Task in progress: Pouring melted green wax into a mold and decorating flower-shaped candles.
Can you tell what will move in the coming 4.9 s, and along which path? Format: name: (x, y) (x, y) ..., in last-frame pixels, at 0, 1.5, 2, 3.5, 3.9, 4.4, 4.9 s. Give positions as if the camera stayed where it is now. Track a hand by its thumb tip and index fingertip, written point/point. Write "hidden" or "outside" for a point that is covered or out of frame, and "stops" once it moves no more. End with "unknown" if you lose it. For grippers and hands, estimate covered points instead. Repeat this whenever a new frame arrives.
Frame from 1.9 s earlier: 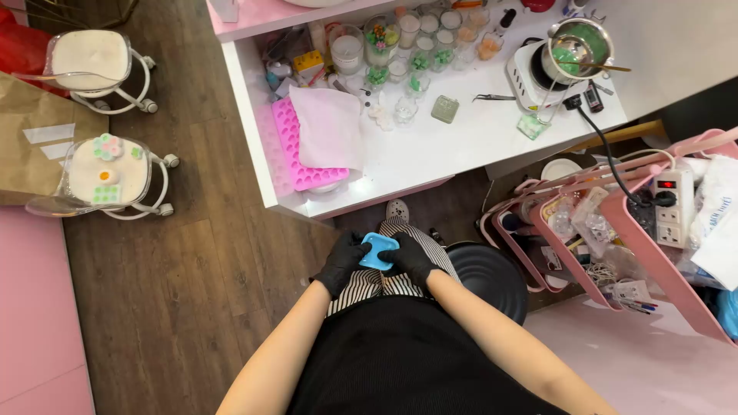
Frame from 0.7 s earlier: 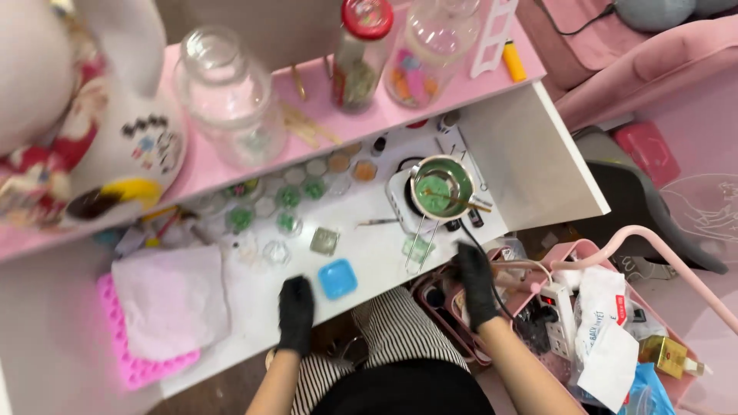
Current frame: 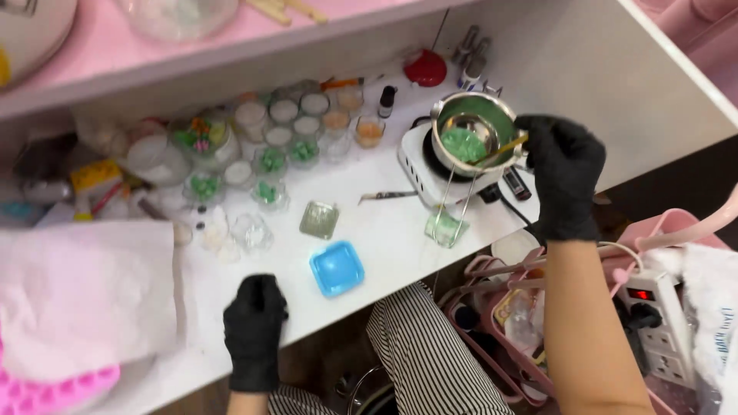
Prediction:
steel melting pot with wire handle: (475, 133) (475, 133) (475, 133) (473, 117) (474, 127) stops
long gold spoon: (503, 150) (500, 95) (509, 107) (540, 106) (514, 98) (526, 111) (532, 97)
left hand: (275, 286)/(276, 280) (374, 201)/(383, 201) (428, 176)/(423, 158) (458, 177)/(469, 179) (424, 180)/(444, 172) (304, 234)/(299, 210) (308, 249)/(307, 227)
right hand: (531, 125)/(522, 121) (507, 100)/(497, 92) (507, 104)/(496, 104) (558, 116)/(545, 114) (523, 117)/(515, 109) (541, 114)/(529, 115) (564, 89)/(552, 95)

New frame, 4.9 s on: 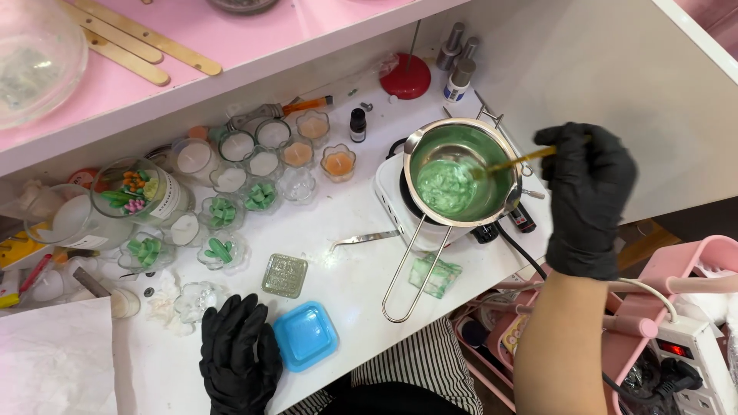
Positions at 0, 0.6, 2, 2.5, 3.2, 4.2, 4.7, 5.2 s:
long gold spoon: (526, 158) (501, 177) (499, 172) (515, 154) (490, 171) (496, 165) (532, 181) (546, 176)
left hand: (265, 329)/(260, 308) (268, 326)/(256, 303) (266, 326)/(256, 301) (265, 326)/(257, 302) (265, 328)/(257, 305) (263, 332)/(263, 308) (411, 279)/(405, 234) (450, 270)/(458, 262)
right hand: (571, 128)/(556, 133) (544, 141)/(528, 150) (531, 150)/(511, 155) (552, 132)/(529, 142) (523, 140)/(503, 148) (540, 141)/(523, 147) (608, 179)/(570, 173) (626, 194)/(599, 188)

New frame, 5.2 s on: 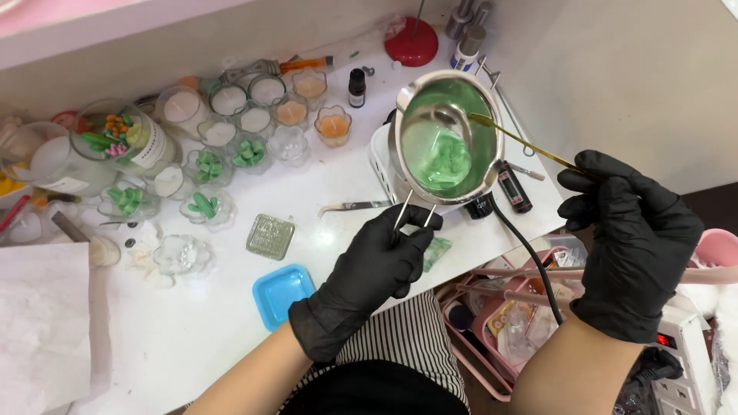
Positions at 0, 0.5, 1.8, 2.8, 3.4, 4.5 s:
steel melting pot with wire handle: (449, 138) (352, 191) (244, 257) (258, 259) (220, 255) (229, 260)
long gold spoon: (536, 149) (474, 189) (373, 229) (343, 237) (376, 242) (371, 230)
left hand: (428, 236)/(438, 229) (341, 308)/(350, 287) (272, 364)/(271, 335) (283, 369)/(282, 336) (264, 358)/(259, 327) (267, 361)/(262, 331)
right hand: (613, 171)/(588, 165) (537, 181)/(513, 179) (413, 213)/(402, 211) (380, 220)/(367, 220) (415, 230)/(404, 228) (408, 213)/(395, 214)

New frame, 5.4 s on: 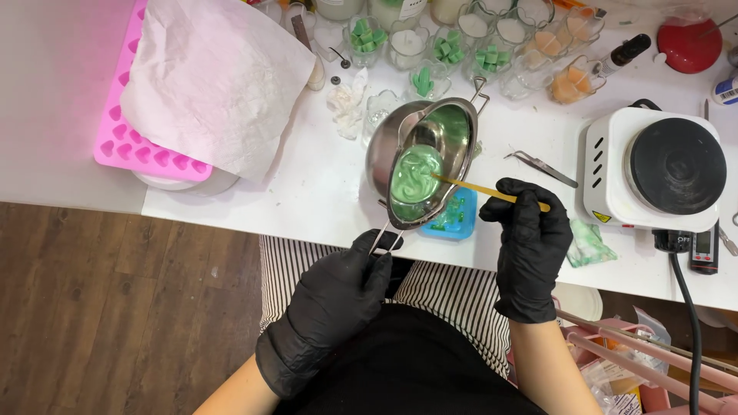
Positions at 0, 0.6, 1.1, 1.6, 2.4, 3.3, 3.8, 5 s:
steel melting pot with wire handle: (423, 161) (410, 152) (421, 159) stops
long gold spoon: (485, 190) (516, 220) (513, 196) (488, 195) (512, 198) (519, 223) (521, 203) (523, 216)
right hand: (529, 197)/(520, 187) (573, 227)/(554, 220) (573, 206)/(562, 199) (543, 201)/(527, 194) (574, 215)/(557, 205) (573, 231)/(553, 224) (582, 212)/(565, 206) (587, 225)/(560, 220)

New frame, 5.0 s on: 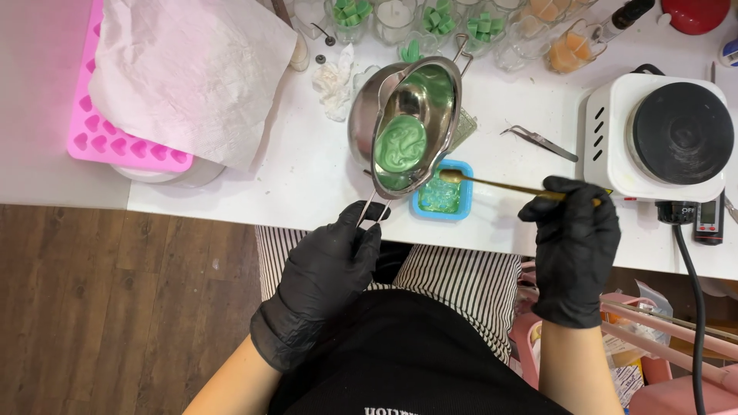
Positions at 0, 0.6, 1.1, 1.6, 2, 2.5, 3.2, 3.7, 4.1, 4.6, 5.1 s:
long gold spoon: (519, 189) (483, 162) (515, 199) (484, 154) (483, 171) (513, 201) (476, 170) (509, 208) (481, 164) (496, 188) (517, 196)
right hand: (583, 194)/(556, 192) (544, 167)/(525, 160) (575, 209)/(559, 203) (540, 164)/(523, 153) (547, 175)/(525, 168) (564, 209)/(546, 204) (533, 178)/(514, 170) (563, 219)/(546, 210) (539, 177)/(521, 164) (560, 196)/(537, 187) (582, 190)/(558, 188)

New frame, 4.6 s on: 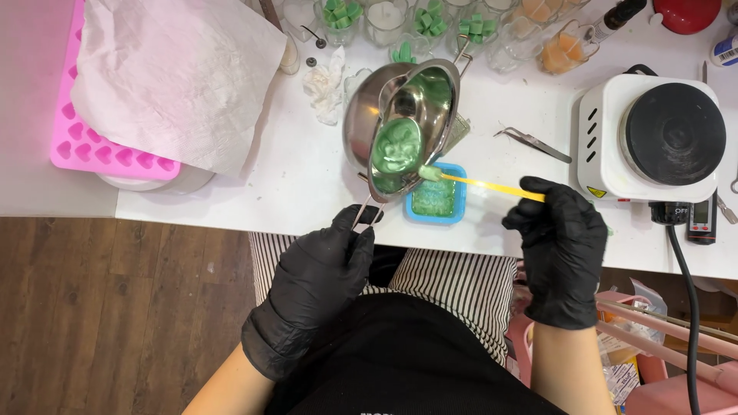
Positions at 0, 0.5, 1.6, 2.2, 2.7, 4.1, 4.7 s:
long gold spoon: (495, 187) (515, 194) (512, 207) (502, 198) (521, 177) (511, 190) (511, 197)
right hand: (560, 194)/(536, 186) (582, 188)/(557, 186) (567, 216)/(548, 209) (548, 211)/(542, 207) (588, 185)/(574, 182) (562, 198)/(553, 194) (566, 200)/(556, 192)

